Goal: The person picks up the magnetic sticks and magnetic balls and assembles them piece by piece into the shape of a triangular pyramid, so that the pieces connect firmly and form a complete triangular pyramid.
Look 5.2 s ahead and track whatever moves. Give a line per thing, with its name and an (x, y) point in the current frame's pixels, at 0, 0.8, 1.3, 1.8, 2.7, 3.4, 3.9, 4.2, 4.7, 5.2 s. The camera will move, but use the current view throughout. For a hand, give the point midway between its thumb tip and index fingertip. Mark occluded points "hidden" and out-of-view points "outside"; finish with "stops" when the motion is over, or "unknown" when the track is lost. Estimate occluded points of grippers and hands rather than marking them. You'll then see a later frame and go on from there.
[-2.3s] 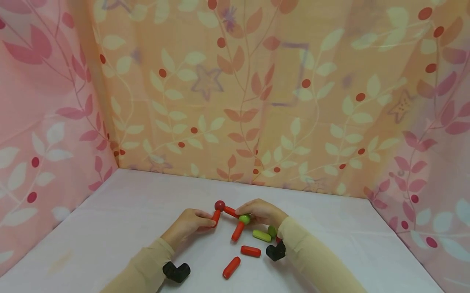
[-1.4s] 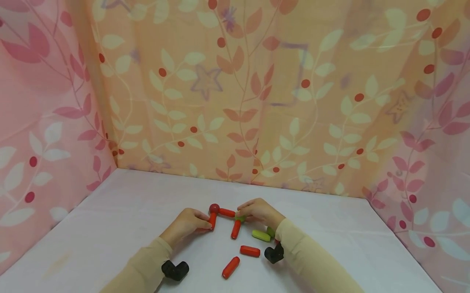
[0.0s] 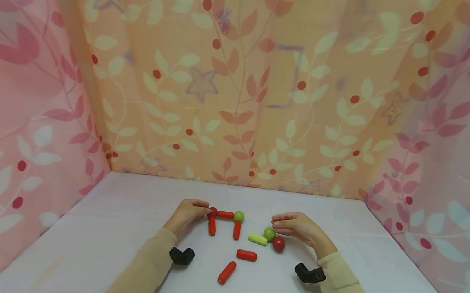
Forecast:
green magnetic ball: (269, 234) (269, 234) (271, 229) (263, 225) (225, 231) (223, 238) stops
left hand: (208, 210) (210, 214) (208, 216) (211, 225) (215, 227) (217, 227) stops
right hand: (272, 223) (268, 231) (271, 225) (264, 222) (224, 229) (221, 235) (222, 235) (223, 237) (223, 236) (248, 219)

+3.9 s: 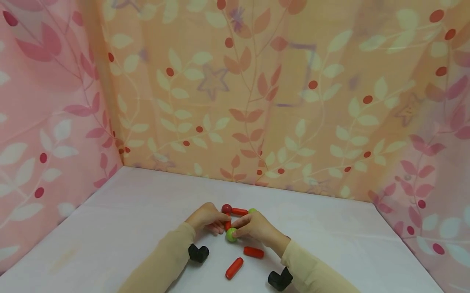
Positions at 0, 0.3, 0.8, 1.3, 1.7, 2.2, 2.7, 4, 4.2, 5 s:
right hand: (230, 232) (230, 233) (231, 233) (256, 217) (252, 222) (250, 222) (246, 220) stops

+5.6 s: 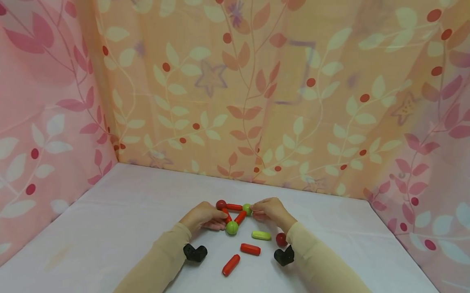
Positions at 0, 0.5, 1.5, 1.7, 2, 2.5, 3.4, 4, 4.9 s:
green magnetic ball: (232, 228) (230, 227) (220, 221) stops
left hand: (227, 219) (224, 218) (224, 214) (226, 213) (225, 213) (226, 225) (233, 262) (232, 266) (230, 256)
right hand: (251, 209) (249, 209) (251, 222) (252, 223) (252, 223) (263, 224) (262, 236) (260, 238) (263, 233)

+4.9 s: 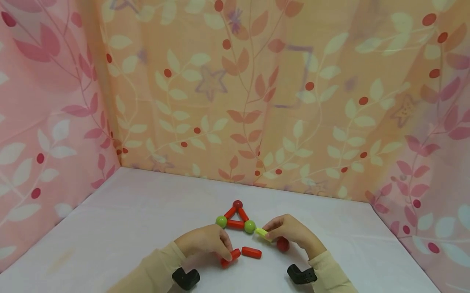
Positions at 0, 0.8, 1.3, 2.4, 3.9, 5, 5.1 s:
lime green magnetic stick: (263, 234) (263, 218) (251, 210) (248, 213) stops
red magnetic stick: (231, 258) (233, 214) (228, 208) (229, 209) (231, 213) stops
left hand: (230, 258) (232, 217) (229, 207) (228, 208) (229, 213) (220, 219) (219, 219)
right hand: (263, 235) (262, 219) (251, 211) (247, 214) (246, 215) (251, 225) (250, 229)

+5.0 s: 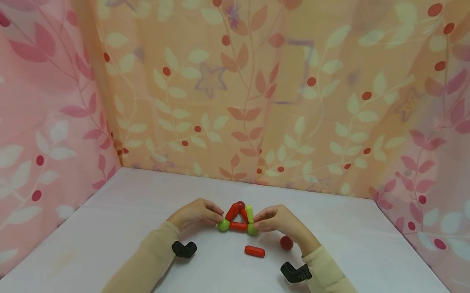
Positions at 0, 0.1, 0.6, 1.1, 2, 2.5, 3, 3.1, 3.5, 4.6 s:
red magnetic stick: (255, 251) (255, 251) (254, 252) (254, 252) (260, 238) (266, 219) (262, 208) (260, 207) (251, 199) (241, 200)
right hand: (253, 224) (252, 228) (253, 245) (252, 252) (256, 239) (263, 218) (261, 205) (259, 204) (250, 197) (239, 198)

